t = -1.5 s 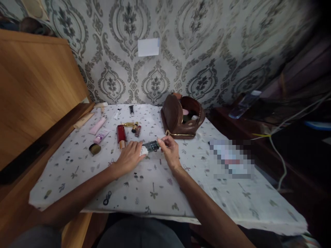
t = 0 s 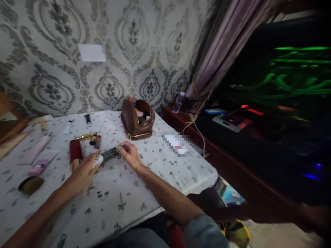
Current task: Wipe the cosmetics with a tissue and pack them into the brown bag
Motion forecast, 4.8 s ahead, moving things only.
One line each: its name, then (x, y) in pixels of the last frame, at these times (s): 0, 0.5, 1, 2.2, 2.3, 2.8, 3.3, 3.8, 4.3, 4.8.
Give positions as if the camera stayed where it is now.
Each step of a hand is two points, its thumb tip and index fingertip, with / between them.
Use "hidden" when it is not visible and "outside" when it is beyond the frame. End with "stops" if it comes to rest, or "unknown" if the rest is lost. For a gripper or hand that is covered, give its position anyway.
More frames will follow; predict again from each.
dark green cosmetic bottle: (109, 155) (120, 148) (112, 154) (110, 159) (108, 158) (109, 159) (111, 161) stops
left hand: (99, 162)/(101, 152) (116, 148)/(118, 144) (106, 150)/(105, 154) (119, 155)/(120, 154) (118, 154)/(117, 154) (94, 151)/(99, 149) (95, 154)/(101, 151) (115, 159)/(118, 157) (108, 157)/(112, 157) (98, 155)/(103, 153)
right hand: (117, 146)/(119, 149) (117, 148)/(119, 150) (117, 146)/(119, 150) (121, 163)/(120, 160) (120, 163)/(119, 160) (120, 162)/(119, 159) (120, 167)/(120, 163) (118, 167)/(119, 164) (116, 167)/(117, 165) (120, 163)/(119, 161)

